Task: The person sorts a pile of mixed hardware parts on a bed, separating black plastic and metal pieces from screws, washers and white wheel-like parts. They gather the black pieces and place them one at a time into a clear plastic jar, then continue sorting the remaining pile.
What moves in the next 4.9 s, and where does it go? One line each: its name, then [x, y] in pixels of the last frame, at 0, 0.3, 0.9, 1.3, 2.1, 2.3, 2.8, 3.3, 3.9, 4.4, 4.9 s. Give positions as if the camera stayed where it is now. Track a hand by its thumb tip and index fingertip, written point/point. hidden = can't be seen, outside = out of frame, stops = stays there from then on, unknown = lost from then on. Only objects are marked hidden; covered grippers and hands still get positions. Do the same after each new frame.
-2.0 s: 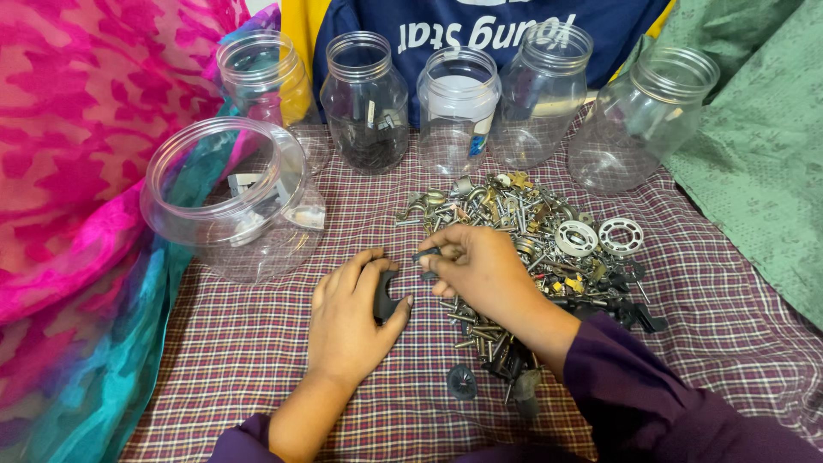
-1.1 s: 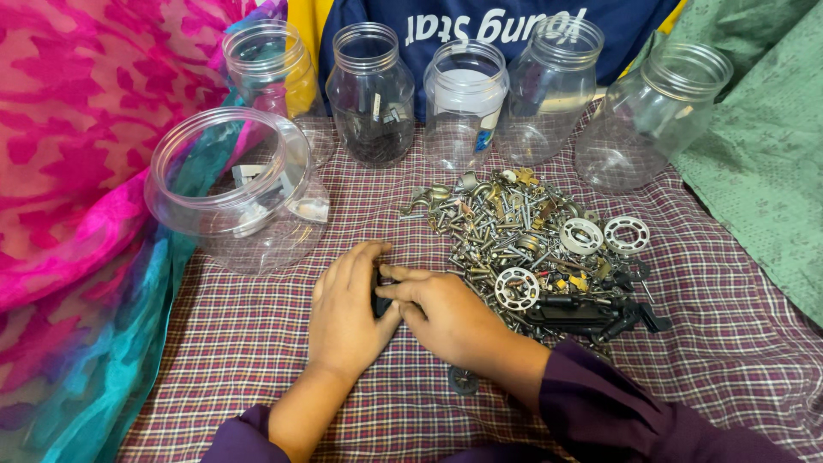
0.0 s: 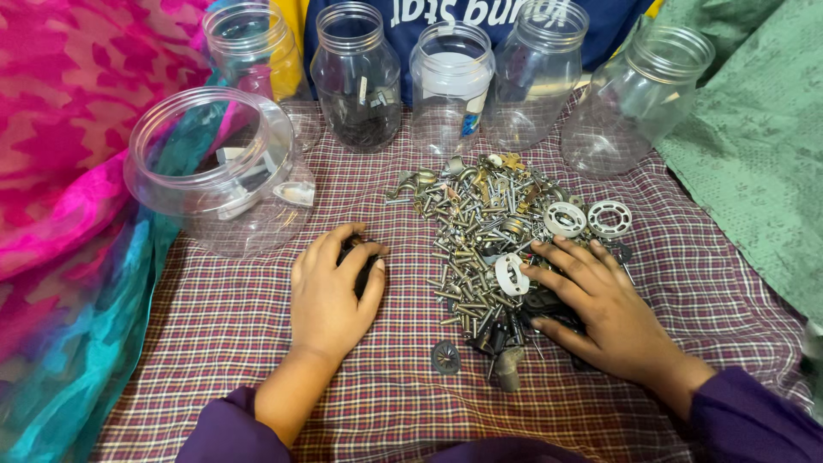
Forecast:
grey plastic knob: [507, 368] [507, 368] [507, 368] [507, 368] [507, 368] [507, 368] [507, 368] [507, 368] [507, 368] [525, 362] [533, 371]
long black plastic bar: [543, 300] [546, 292] [529, 224] [412, 223] [368, 261] [372, 266] [384, 262] [398, 259] stops
white spoked plastic wheel: [512, 274] [516, 266] [501, 254] stops
left hand: [380, 265]/[379, 250] [398, 273]/[394, 255] [383, 282]/[374, 250] [376, 281]/[355, 234] [380, 294]/[329, 217] [389, 309]/[365, 225] [445, 303]/[434, 252] [515, 357]/[519, 297] [511, 357]/[504, 301] [511, 387]/[516, 353] [503, 376]/[525, 359]
right hand: [534, 324]/[523, 267] [533, 307]/[523, 263] [508, 230]/[518, 201] [412, 225]/[413, 216] [378, 290]/[377, 230] [378, 290]/[373, 231] [494, 295]/[477, 248] [565, 382]/[556, 289] [517, 313]/[519, 268] [513, 300]/[517, 263] [510, 293]/[519, 262]

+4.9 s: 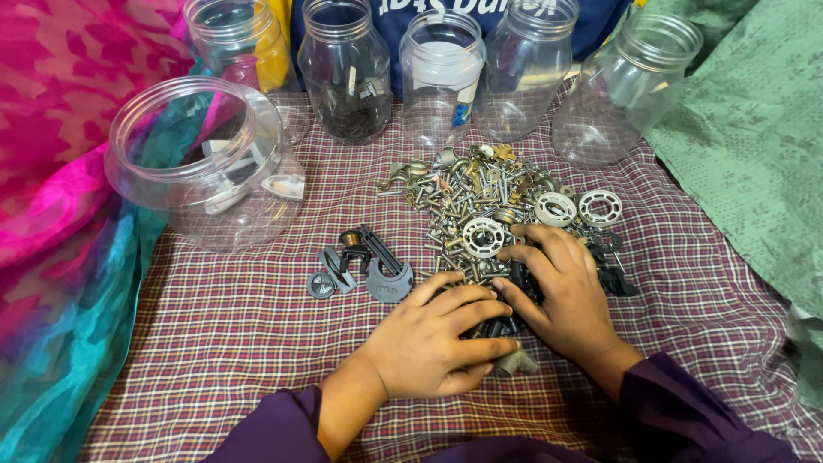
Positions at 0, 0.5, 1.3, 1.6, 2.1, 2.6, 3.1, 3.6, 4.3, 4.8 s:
grey plastic knob: [517, 363] [514, 338] [442, 266] [412, 254] [367, 242] [338, 233] hidden hidden hidden hidden
small dark round cap: hidden hidden hidden hidden hidden hidden hidden [494, 229] [377, 233] [353, 226]
left hand: [489, 368]/[510, 351] [506, 361]/[504, 318] [443, 276]/[436, 247] [429, 264]/[410, 240] [369, 246]/[364, 233] [341, 238]/[339, 215] [379, 258]/[347, 218] [380, 258]/[347, 217] [409, 292]/[355, 218] [388, 279]/[350, 219]
right hand: [495, 285]/[504, 253] [501, 279]/[505, 253] [502, 275]/[508, 252] [503, 273]/[508, 251] [503, 272]/[507, 250] [503, 272]/[508, 249] [500, 271]/[513, 242] [490, 237]/[487, 218] [395, 235]/[389, 218] [374, 247]/[367, 220]

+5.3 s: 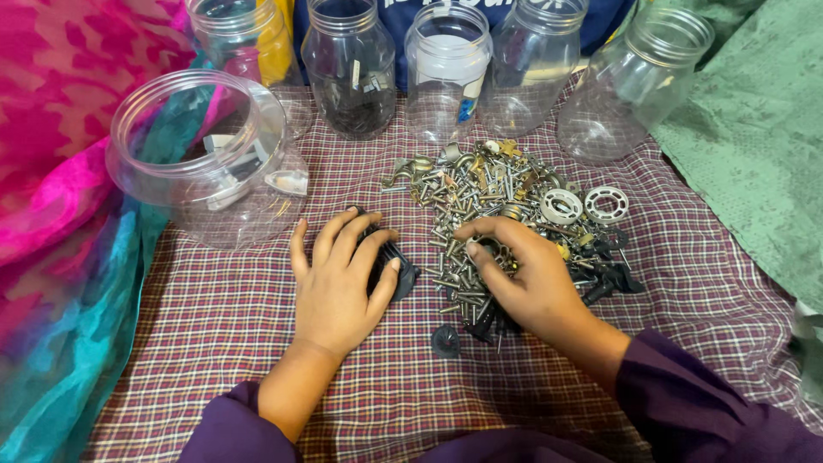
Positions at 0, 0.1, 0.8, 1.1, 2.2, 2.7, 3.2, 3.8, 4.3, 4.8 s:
white spoked plastic wheel: [484, 248] [484, 248] [484, 248] [484, 248] [506, 241] [525, 252] [525, 252] [525, 252] [517, 248] [507, 256]
black peg with metal pin: hidden hidden hidden hidden [358, 226] [334, 222] [319, 225] stops
left hand: [394, 263]/[390, 237] [403, 268]/[396, 239] [510, 340]/[510, 292] [505, 333]/[501, 297] [374, 231]/[373, 182] [361, 242]/[339, 196] [418, 252]/[397, 200] [519, 346]/[514, 291] [512, 338]/[508, 290] [518, 334]/[506, 280]
right hand: [474, 255]/[463, 236] [491, 271]/[485, 248] [530, 332]/[531, 290] [537, 307]/[535, 276] [508, 284]/[512, 247] [529, 294]/[540, 248] [529, 291]/[549, 251] [537, 284]/[564, 259] [553, 275]/[572, 255] [566, 308]/[598, 274]

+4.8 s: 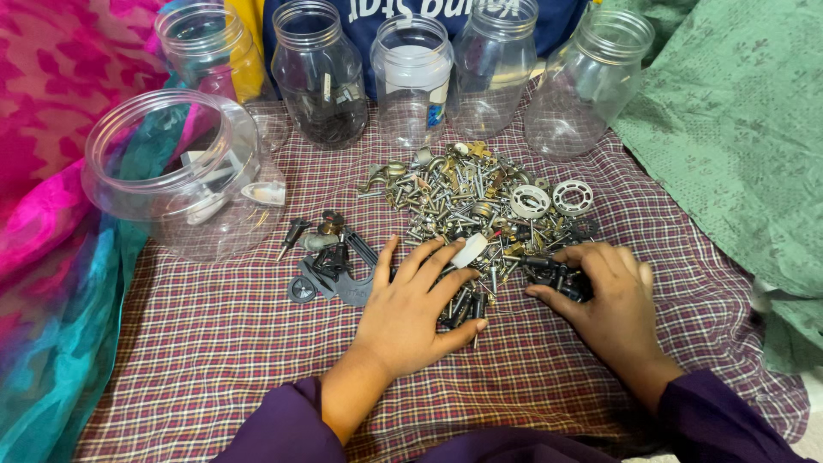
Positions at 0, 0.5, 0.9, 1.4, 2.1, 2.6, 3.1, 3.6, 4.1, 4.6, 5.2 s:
white spoked plastic wheel: [469, 251] [475, 260] [463, 268] stops
black peg with metal pin: [538, 262] [530, 262] [520, 237] [448, 233] [352, 242] [357, 251] [321, 228] [334, 239] [319, 244] stops
left hand: [484, 324]/[470, 274] [483, 323]/[466, 271] [470, 311]/[450, 282] [435, 224]/[430, 199] [331, 205]/[359, 217] [337, 228]/[358, 230] [314, 238]/[316, 226] [347, 263]/[337, 232] [463, 301]/[456, 260] [483, 324]/[475, 265] [485, 321]/[477, 263]
right hand: [532, 297]/[559, 262] [534, 277]/[537, 251] [519, 254]/[522, 224] [447, 246]/[443, 222] [361, 290]/[354, 269] [375, 279]/[359, 246] [439, 249]/[437, 206] [518, 240]/[525, 204] [525, 292]/[559, 237] [531, 299]/[561, 226] [575, 303]/[572, 239]

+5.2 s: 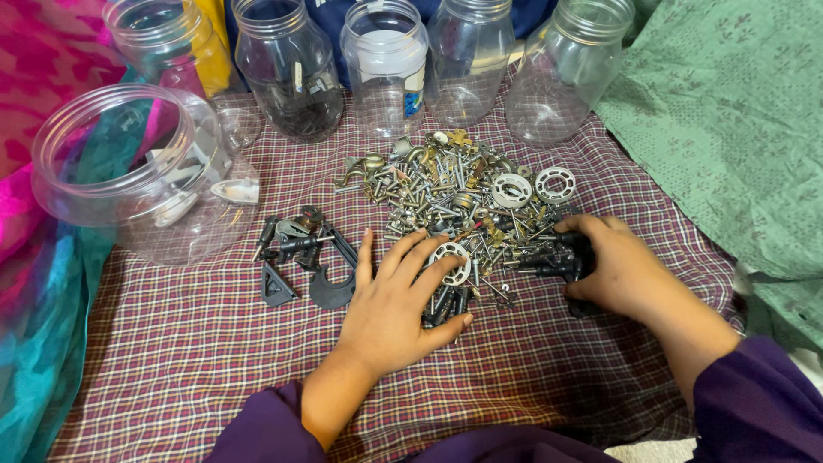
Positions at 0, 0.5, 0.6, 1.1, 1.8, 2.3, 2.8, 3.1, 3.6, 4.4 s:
dark round plastic disc: [394, 340] [394, 340] [394, 340] [394, 340] [394, 340] [394, 340] [394, 340] [394, 340] [399, 336] [390, 317]
black peg with metal pin: [571, 240] [559, 224] [548, 223] [524, 182] [382, 225] [344, 241] [338, 246] stops
left hand: [468, 318]/[459, 259] [468, 318]/[457, 259] [468, 318]/[455, 259] [460, 308]/[446, 254] [386, 286]/[342, 230] [360, 290]/[312, 232] [352, 287]/[336, 249] [376, 299]/[344, 248] [396, 345]/[373, 291] [389, 335]/[382, 299]
right hand: [562, 294]/[557, 228] [565, 231]/[553, 205] [559, 221]/[550, 195] [525, 200]/[529, 159] [391, 242]/[384, 228] [354, 279]/[334, 248] [377, 292]/[363, 279] [402, 315]/[410, 297] [453, 337]/[427, 297] [437, 339]/[421, 301]

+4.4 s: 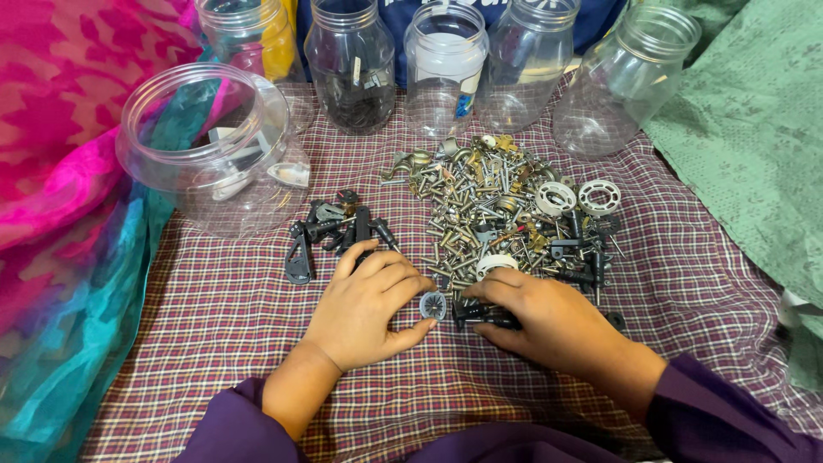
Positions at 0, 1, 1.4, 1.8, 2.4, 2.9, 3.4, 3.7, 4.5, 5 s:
dark round plastic disc: [433, 306] hidden hidden hidden [329, 246] stops
bunch of black pegs: [482, 313] [401, 234] [363, 221] [363, 209] stops
pair of black pegs: [595, 269] [595, 269] [595, 269] [595, 269] [595, 269] [639, 292] [636, 291] [640, 291] [615, 249] [654, 248]
black peg with metal pin: hidden hidden hidden hidden hidden hidden hidden hidden [584, 283] [598, 295]
left hand: [433, 323]/[429, 287] [336, 255]/[333, 235] [327, 252]/[318, 221] [337, 251]/[325, 223] [511, 288]/[517, 249] [572, 316]/[585, 279] [581, 328]/[593, 279] [575, 319]/[596, 272] [552, 307]/[577, 301] [552, 306]/[579, 296]
right hand: [478, 333]/[465, 295] [386, 236]/[387, 236] [361, 233]/[350, 207] [467, 213]/[453, 186] [580, 315]/[585, 259] [612, 299]/[615, 277] [618, 296]/[606, 262] [617, 292]/[612, 269] [587, 253]/[590, 234] [671, 227]/[646, 226]

